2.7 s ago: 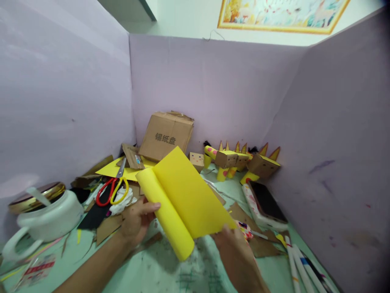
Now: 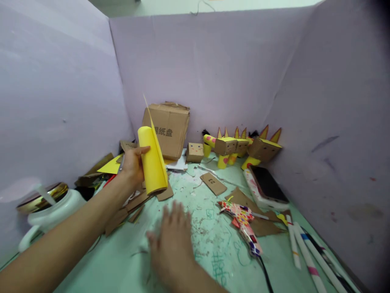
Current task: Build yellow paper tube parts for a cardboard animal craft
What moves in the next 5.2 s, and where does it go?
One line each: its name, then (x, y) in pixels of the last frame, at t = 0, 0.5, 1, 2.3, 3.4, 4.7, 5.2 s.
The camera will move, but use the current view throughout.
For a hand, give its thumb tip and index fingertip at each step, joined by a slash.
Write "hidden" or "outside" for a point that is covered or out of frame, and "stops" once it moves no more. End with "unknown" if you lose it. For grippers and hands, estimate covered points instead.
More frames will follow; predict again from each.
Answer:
cardboard tube wrapped in yellow paper: (152, 160) hidden hidden (190, 209) (197, 217) (222, 213) (217, 209)
right hand: (145, 238)/(152, 216) (153, 252)/(154, 234) (227, 219)/(227, 228) (220, 219)/(219, 206) (227, 208)/(225, 196) (204, 228)/(210, 214) (204, 223)/(210, 207)

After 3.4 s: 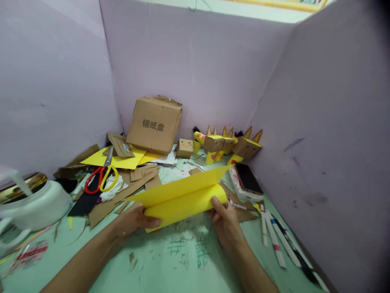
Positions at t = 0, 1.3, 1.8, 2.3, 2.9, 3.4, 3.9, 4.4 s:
cardboard tube wrapped in yellow paper: (185, 206) (208, 203) (203, 199) (176, 196) (181, 178) (191, 198) (207, 206) (189, 193)
left hand: (162, 222)/(168, 207) (136, 182)/(144, 183) (135, 182)/(136, 181) unknown
right hand: (212, 197)/(211, 188) (191, 215)/(197, 203) (191, 212)/(197, 197) (203, 194)/(193, 180) (229, 190)/(232, 174) (194, 217)/(208, 192) (199, 221)/(211, 203) (219, 204)/(215, 178)

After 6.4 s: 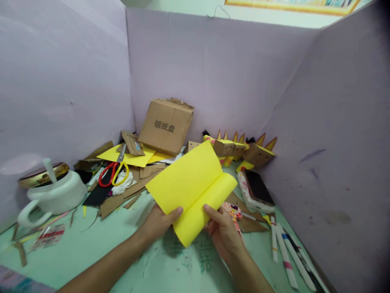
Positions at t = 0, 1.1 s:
cardboard tube wrapped in yellow paper: (205, 209) (233, 198)
left hand: (186, 207)/(183, 199) (119, 174)/(117, 172)
right hand: (205, 204)/(203, 193) (226, 196)/(227, 197)

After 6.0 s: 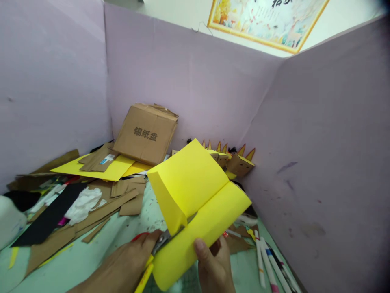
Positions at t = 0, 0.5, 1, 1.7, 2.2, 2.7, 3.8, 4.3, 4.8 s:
cardboard tube wrapped in yellow paper: (203, 234) (201, 233) (196, 234) (205, 233) (197, 235) (196, 238) (190, 244) (190, 245) (193, 247)
scissors with red and yellow handles: (155, 248) (154, 252) (152, 252) (154, 255) (152, 256) (152, 254) (153, 254) (152, 259) (155, 261)
left hand: (150, 263)/(161, 232) (145, 270)/(163, 230) (152, 270)/(166, 231) (149, 262)/(166, 233) (152, 257)/(164, 234) (150, 262)/(164, 236) (157, 258)/(166, 236) (158, 264)/(166, 247) (164, 257)/(168, 245)
right hand: (199, 240)/(201, 211) (195, 242)/(198, 212) (189, 248)/(188, 218) (182, 253)/(189, 219) (196, 242)/(197, 212) (202, 233)/(206, 208) (198, 235)/(199, 209) (196, 238)/(197, 212) (195, 242)/(200, 212)

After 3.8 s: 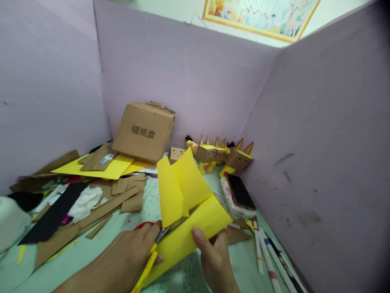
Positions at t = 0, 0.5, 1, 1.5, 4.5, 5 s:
cardboard tube wrapped in yellow paper: (189, 236) (188, 237) (191, 238) (187, 242) (175, 250) (185, 242)
scissors with red and yellow handles: (154, 247) (153, 251) (156, 253) (156, 256) (126, 194) (112, 195)
yellow paper offcut: hidden hidden hidden hidden (160, 175) (144, 187)
left hand: (157, 250)/(166, 229) (159, 255)/(167, 240) (164, 249)/(168, 237) (163, 249)/(165, 243) (134, 190)/(130, 186) (118, 185)/(114, 183)
right hand: (196, 227)/(198, 203) (194, 229)/(195, 206) (192, 233)/(198, 205) (191, 233)/(194, 208) (196, 223)/(191, 214) (208, 229)/(202, 208)

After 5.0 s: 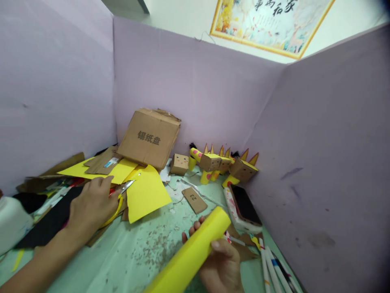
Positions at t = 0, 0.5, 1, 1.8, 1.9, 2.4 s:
cardboard tube wrapped in yellow paper: (189, 256) (190, 241) (202, 257) (208, 268) (208, 268) (206, 240)
scissors with red and yellow handles: (116, 199) (108, 203) stops
left hand: (123, 190)/(118, 187) (188, 285)/(183, 259) outside/(192, 264) outside outside (193, 291)/(191, 278)
right hand: (213, 243)/(207, 220) (192, 243)/(191, 223) (221, 209)/(213, 214) (227, 207)/(222, 211) (228, 210)/(220, 213) (213, 224)/(206, 218)

